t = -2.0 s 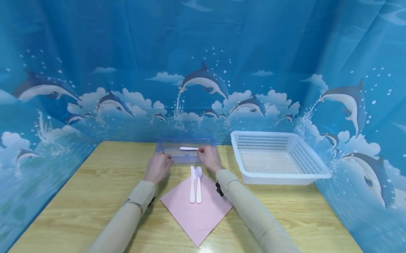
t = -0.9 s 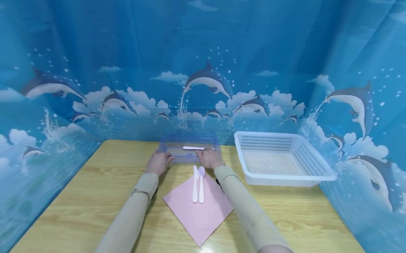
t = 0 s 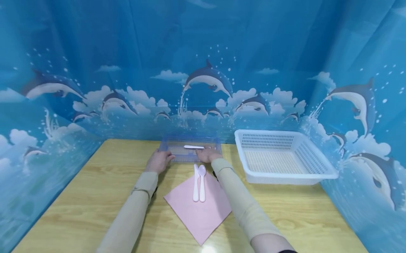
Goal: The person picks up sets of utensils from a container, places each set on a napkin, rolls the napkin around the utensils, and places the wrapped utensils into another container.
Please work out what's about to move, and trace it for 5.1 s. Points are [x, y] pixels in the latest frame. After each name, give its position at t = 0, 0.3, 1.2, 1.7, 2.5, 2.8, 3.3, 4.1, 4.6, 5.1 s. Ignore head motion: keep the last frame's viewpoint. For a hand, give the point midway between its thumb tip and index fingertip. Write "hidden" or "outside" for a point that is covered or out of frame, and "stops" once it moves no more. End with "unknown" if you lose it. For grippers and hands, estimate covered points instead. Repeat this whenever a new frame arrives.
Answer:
white plastic fork: [199, 148] [200, 148] [199, 143] [200, 152] [202, 159] [202, 161] [203, 164] [209, 171] [210, 172] [210, 180]
left hand: [172, 158] [172, 158] [173, 157] [173, 156] [175, 154] [176, 154] [179, 157] [186, 181] [186, 193] [187, 200]
right hand: [197, 151] [199, 152] [199, 138] [198, 144] [200, 143] [199, 145] [202, 148] [206, 155] [209, 157] [209, 164]

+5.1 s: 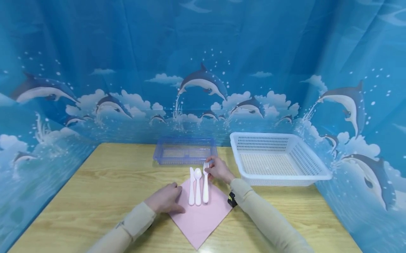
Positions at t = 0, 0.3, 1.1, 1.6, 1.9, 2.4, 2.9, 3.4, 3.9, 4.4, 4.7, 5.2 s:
left hand: [182, 204] [182, 207] [182, 207] [182, 207] [182, 207] [182, 207] [180, 206] [186, 217] [184, 226] [184, 221] [185, 214] [185, 206]
right hand: [205, 167] [204, 170] [205, 171] [205, 171] [205, 171] [206, 171] [209, 179] [214, 191] [212, 209] [211, 214] [210, 218] [210, 212]

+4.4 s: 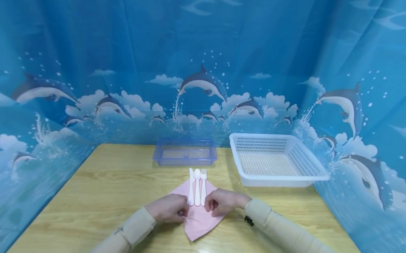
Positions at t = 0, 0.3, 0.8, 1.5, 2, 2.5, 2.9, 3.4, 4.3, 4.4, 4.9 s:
pink cloth napkin: [197, 209] [197, 209] [197, 202] [197, 197] [197, 195] [197, 194] [197, 194] [197, 194] [198, 194] stops
left hand: [184, 221] [185, 215] [184, 206] [181, 199] [184, 193] [185, 189] [185, 189] [186, 188] [190, 186] [191, 185] [199, 195]
right hand: [211, 215] [210, 218] [210, 213] [212, 200] [209, 193] [206, 189] stops

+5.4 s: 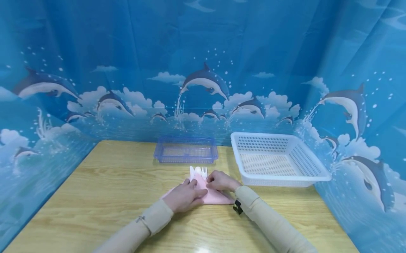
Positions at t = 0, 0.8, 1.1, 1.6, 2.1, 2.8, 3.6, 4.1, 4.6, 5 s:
left hand: [204, 197] [205, 197] [203, 195] [203, 196] [203, 196] [202, 197] [204, 196] [203, 196] [198, 194] [196, 192]
right hand: [207, 188] [207, 192] [207, 194] [208, 207] [209, 206] [217, 197] [204, 194] [201, 192] [199, 192] [197, 192]

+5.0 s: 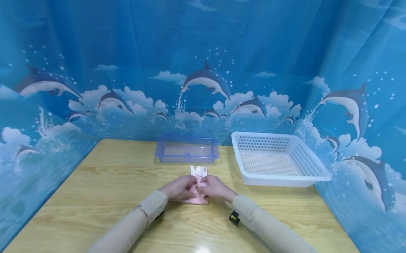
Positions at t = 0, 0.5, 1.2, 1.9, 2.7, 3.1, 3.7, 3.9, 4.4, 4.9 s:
pink cloth napkin: [198, 194] [197, 196] [196, 196] [195, 195] [194, 194] [192, 193] [191, 194] stops
left hand: [196, 191] [196, 192] [193, 190] [190, 196] [190, 196] [190, 196] [186, 197] [182, 198] [185, 200] [184, 205]

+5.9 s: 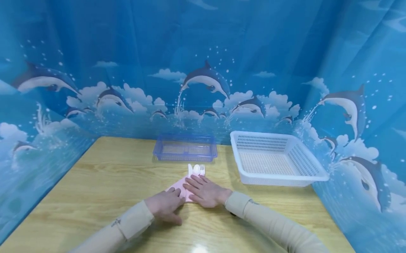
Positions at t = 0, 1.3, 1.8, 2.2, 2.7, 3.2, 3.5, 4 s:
left hand: [182, 214] [181, 208] [173, 192] [172, 195] [173, 196] [175, 195] [176, 195] [185, 192]

